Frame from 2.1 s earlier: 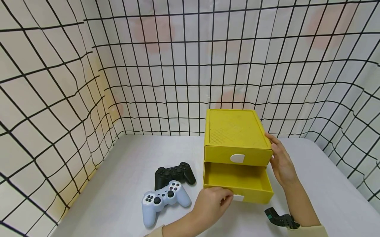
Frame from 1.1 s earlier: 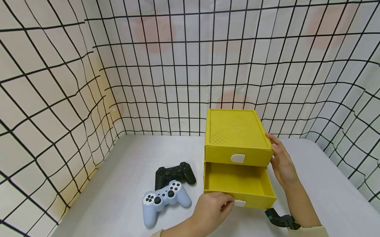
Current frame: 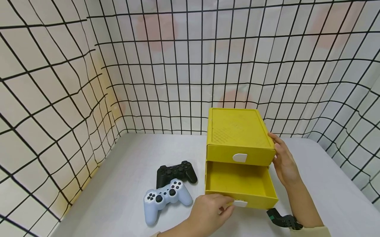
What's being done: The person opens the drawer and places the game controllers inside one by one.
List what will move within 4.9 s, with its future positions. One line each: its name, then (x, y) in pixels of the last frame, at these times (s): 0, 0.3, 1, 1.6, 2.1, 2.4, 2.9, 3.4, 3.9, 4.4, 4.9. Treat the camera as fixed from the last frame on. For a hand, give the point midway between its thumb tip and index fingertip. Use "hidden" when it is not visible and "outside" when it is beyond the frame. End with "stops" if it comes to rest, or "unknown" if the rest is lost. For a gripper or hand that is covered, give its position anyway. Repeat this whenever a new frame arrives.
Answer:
black game controller: (176, 172) (176, 172) (176, 172) (176, 172) (176, 172) (176, 172) (176, 171) (173, 169) (169, 166) (164, 162) (165, 162)
left hand: (236, 203) (214, 195) (171, 173) (161, 170) (166, 171) (167, 172) (167, 173) (166, 167) (161, 163) (155, 161) (154, 163)

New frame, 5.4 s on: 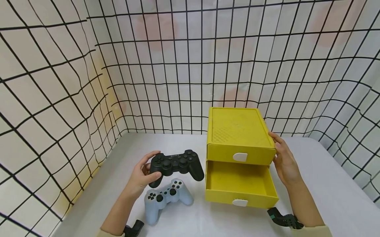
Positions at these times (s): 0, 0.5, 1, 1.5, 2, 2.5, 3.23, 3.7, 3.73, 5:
black game controller: (176, 163) (193, 165) (212, 168) (218, 167) (231, 167) (241, 170) (242, 176) stops
left hand: (165, 162) (180, 163) (198, 163) (205, 163) (217, 162) (228, 169) (231, 174) (231, 174) (231, 175) (230, 178)

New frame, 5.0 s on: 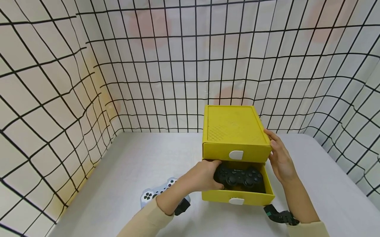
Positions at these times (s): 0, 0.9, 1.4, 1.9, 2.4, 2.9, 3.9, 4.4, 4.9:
yellow drawer with white handle: (237, 195) (237, 195) (237, 195) (238, 195) (238, 195) (238, 194) (237, 186) (236, 182) (235, 175)
left hand: (226, 176) (226, 171) (233, 200) (231, 201) (233, 201) (233, 199) (232, 191) (232, 187) (231, 180)

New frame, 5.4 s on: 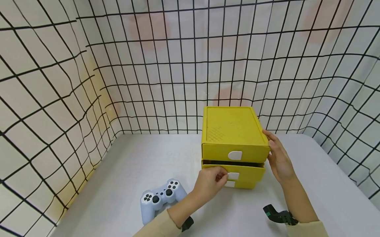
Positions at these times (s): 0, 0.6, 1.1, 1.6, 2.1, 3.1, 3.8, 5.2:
yellow drawer with white handle: (233, 184) (233, 184) (233, 184) (232, 181) (232, 181) (232, 194) (233, 199) (235, 210)
left hand: (230, 175) (229, 171) (228, 171) (227, 181) (228, 183) (230, 194) (231, 201) (231, 212)

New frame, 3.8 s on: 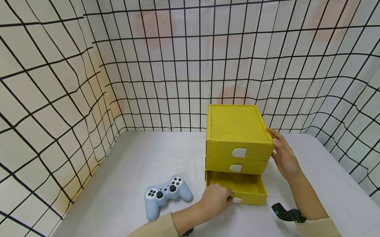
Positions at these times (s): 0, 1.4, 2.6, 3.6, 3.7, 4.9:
yellow drawer with white handle: (237, 196) (239, 207) stops
left hand: (234, 198) (234, 209) (191, 191) (155, 191) (156, 192) (161, 189)

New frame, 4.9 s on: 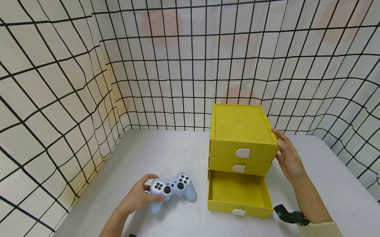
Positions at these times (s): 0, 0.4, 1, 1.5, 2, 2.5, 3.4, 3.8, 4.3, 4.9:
light blue game controller: (172, 188) (178, 182) (203, 180) (224, 177) (236, 178) (238, 184) stops
left hand: (164, 187) (168, 182) (191, 178) (211, 175) (223, 176) (227, 181) (230, 183) (229, 183) (229, 183) (223, 188)

